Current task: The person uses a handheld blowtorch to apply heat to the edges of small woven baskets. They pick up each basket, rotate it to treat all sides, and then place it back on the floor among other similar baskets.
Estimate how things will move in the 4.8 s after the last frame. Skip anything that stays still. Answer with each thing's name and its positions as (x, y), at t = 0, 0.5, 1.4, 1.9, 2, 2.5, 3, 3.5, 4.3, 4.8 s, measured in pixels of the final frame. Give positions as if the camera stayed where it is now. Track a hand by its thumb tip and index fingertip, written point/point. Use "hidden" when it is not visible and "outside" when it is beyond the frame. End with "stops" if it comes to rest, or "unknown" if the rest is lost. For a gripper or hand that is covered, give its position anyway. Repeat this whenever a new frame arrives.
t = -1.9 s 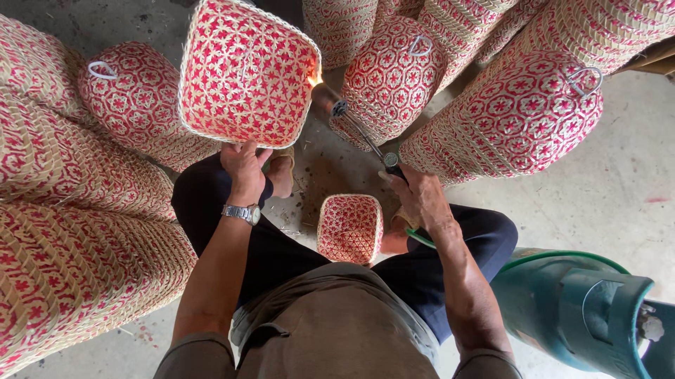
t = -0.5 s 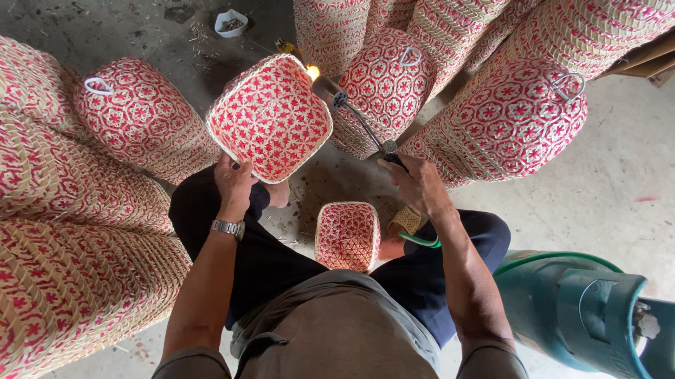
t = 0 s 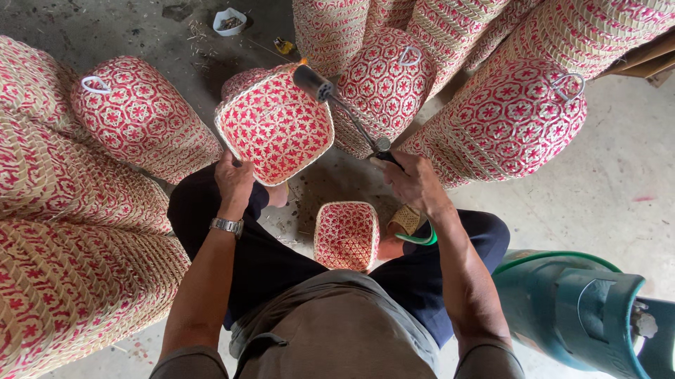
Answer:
red and cream woven basket: (275, 124) (281, 132) (297, 131) (310, 131) (309, 129) (323, 131) (341, 168) (319, 147) (299, 137) (286, 128)
gas blowtorch with green hose: (355, 123) (353, 133) (357, 145) (317, 159) (329, 154) (399, 108) (400, 97) (378, 119) (330, 145) (362, 133)
left hand: (248, 159)/(245, 147) (246, 157)/(241, 144) (262, 156)/(262, 150) (278, 159)/(277, 148) (278, 161)/(277, 150) (309, 180)/(306, 173) (274, 169)/(262, 158) (280, 173)/(284, 170) (274, 164)/(255, 152) (260, 160)/(242, 146)
right hand: (381, 165)/(387, 175) (382, 173)/(388, 174) (368, 179)/(380, 180) (339, 191)/(346, 181) (350, 190)/(356, 180) (373, 157)/(383, 166) (393, 150)/(404, 154) (388, 170)/(393, 167) (359, 184)/(364, 174) (380, 171)/(388, 167)

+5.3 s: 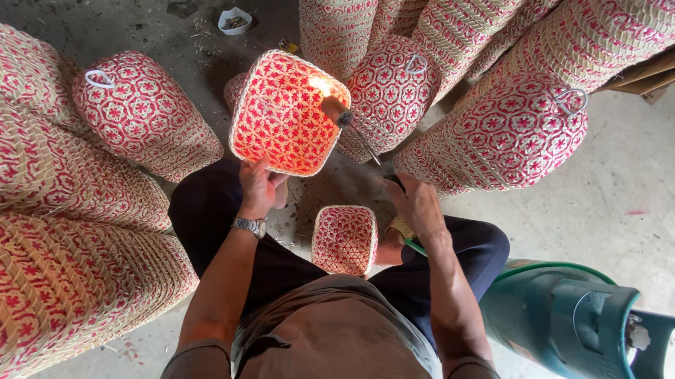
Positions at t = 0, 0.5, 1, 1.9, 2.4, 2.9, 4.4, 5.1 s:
red and cream woven basket: (289, 113) (288, 101) (282, 105) (281, 89) (293, 91) (313, 97) (324, 122) (281, 98)
gas blowtorch with green hose: (366, 145) (377, 134) (374, 115) (374, 141) (360, 150) (353, 155) (370, 137) (393, 154)
left hand: (266, 155)/(261, 144) (272, 151)/(269, 141) (256, 150)/(248, 135) (270, 144)/(261, 133) (275, 144)/(263, 132) (288, 150)/(280, 139) (283, 146)/(284, 141) (233, 64)/(229, 59)
right hand: (385, 182)/(392, 179) (390, 183)/(398, 179) (398, 158)/(405, 158) (395, 185)/(402, 182) (377, 185)/(390, 180) (368, 180)/(377, 176) (382, 182)/(389, 175) (417, 195)/(423, 217)

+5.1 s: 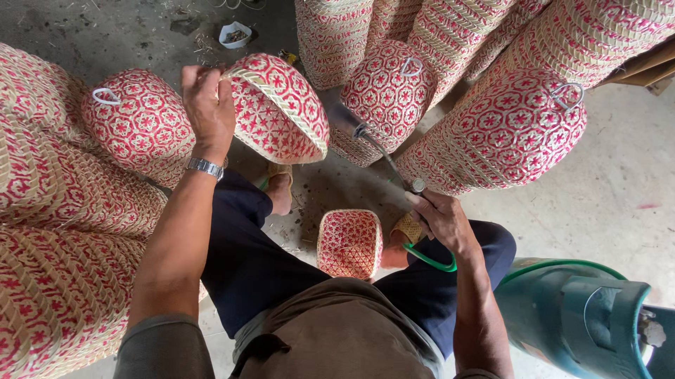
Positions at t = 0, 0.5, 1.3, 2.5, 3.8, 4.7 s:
red and cream woven basket: (274, 108) (255, 100) (285, 128) (254, 130) (243, 90) (246, 90)
gas blowtorch with green hose: (385, 156) (372, 157) (362, 148) (390, 142) (379, 157) (388, 141)
left hand: (227, 79)/(223, 74) (259, 88)/(251, 68) (260, 126)/(263, 125) (187, 128)/(187, 128) (184, 123)/(207, 105) (173, 105)/(187, 101)
right hand: (411, 195)/(418, 217) (393, 195)/(399, 208) (398, 188)/(392, 186) (427, 175)/(432, 199) (414, 189)/(418, 208) (421, 175)/(426, 199)

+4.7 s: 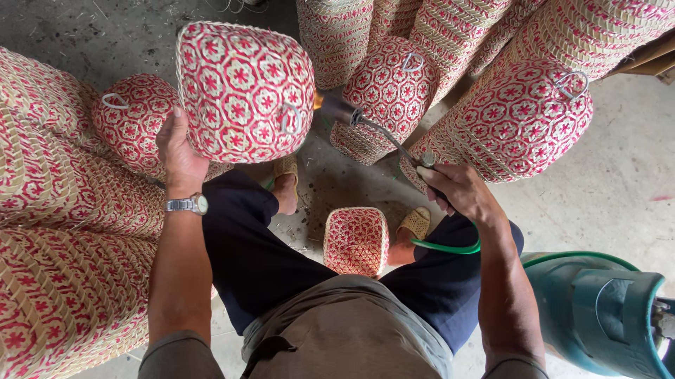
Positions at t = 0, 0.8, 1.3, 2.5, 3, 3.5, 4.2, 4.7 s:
red and cream woven basket: (247, 93) (263, 128) (267, 106) (250, 96) (235, 87) (277, 118) (245, 106) (187, 81)
gas blowtorch with green hose: (390, 138) (379, 121) (359, 136) (371, 129) (353, 170) (385, 116) (367, 171) (389, 102)
left hand: (175, 110)/(189, 106) (223, 124)/(229, 129) (240, 126)/(248, 121) (192, 116)/(197, 111) (199, 130)/(209, 114) (233, 126)/(241, 124) (211, 123)/(217, 118) (163, 114)/(151, 100)
right hand: (424, 171)/(430, 194) (414, 151)/(424, 175) (401, 174)/(401, 174) (412, 162)/(419, 182) (389, 195)/(395, 207) (415, 145)/(421, 169) (399, 187)/(408, 200) (408, 148)/(412, 174)

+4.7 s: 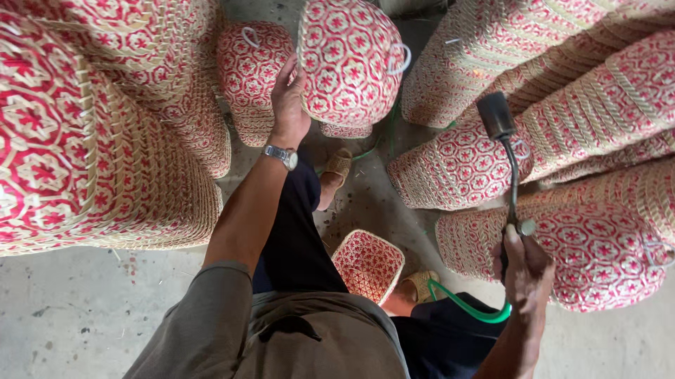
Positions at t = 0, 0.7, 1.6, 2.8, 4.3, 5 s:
red and cream woven basket: (350, 61) (253, 50) (260, 44) (261, 52) stops
gas blowtorch with green hose: (514, 179) (494, 171) (481, 177) (472, 194) (498, 196) (496, 217)
red and cream woven basket: (367, 266) (367, 266) (367, 266) (358, 264) (385, 186) (399, 117)
left hand: (299, 72)/(296, 55) (271, 76)/(232, 61) (260, 34)/(260, 30) (372, 243)/(354, 232) (378, 171)/(374, 166) (343, 53)/(330, 85)
right hand: (509, 228)/(495, 251) (492, 224)/(480, 242) (479, 224)/(468, 239) (469, 235)/(461, 245) (490, 243)/(481, 263) (510, 277)/(501, 300)

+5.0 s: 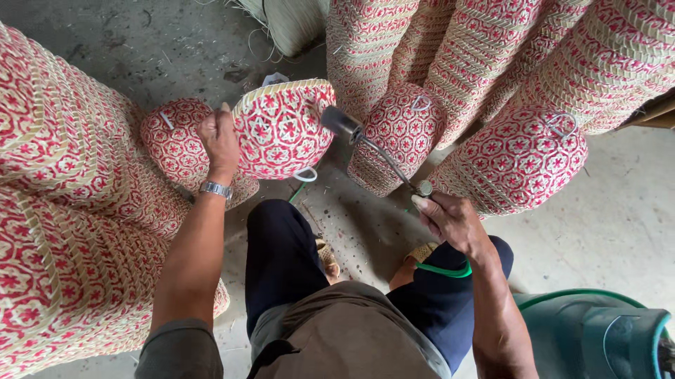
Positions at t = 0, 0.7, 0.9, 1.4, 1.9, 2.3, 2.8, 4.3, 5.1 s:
gas blowtorch with green hose: (388, 161) (395, 151) (395, 155) (387, 163) (382, 173) (377, 176) (398, 169) (369, 159) (361, 187)
red and cream woven basket: (283, 128) (255, 129) (249, 125) (256, 119) (265, 112) (267, 110) (259, 108) (293, 143) (268, 131)
left hand: (223, 106)/(229, 132) (185, 108)/(205, 122) (174, 117)/(200, 102) (192, 146)/(219, 127) (227, 148)/(247, 130) (235, 149)/(251, 132) (198, 134)/(225, 115) (269, 143)/(275, 146) (244, 144)/(249, 139)
right hand: (420, 199)/(428, 220) (432, 186)/(439, 208) (433, 192)/(437, 214) (428, 201)/(433, 221) (411, 212)/(419, 230) (408, 214)/(415, 229) (428, 204)/(430, 226) (411, 185)/(412, 188) (398, 211)/(394, 204)

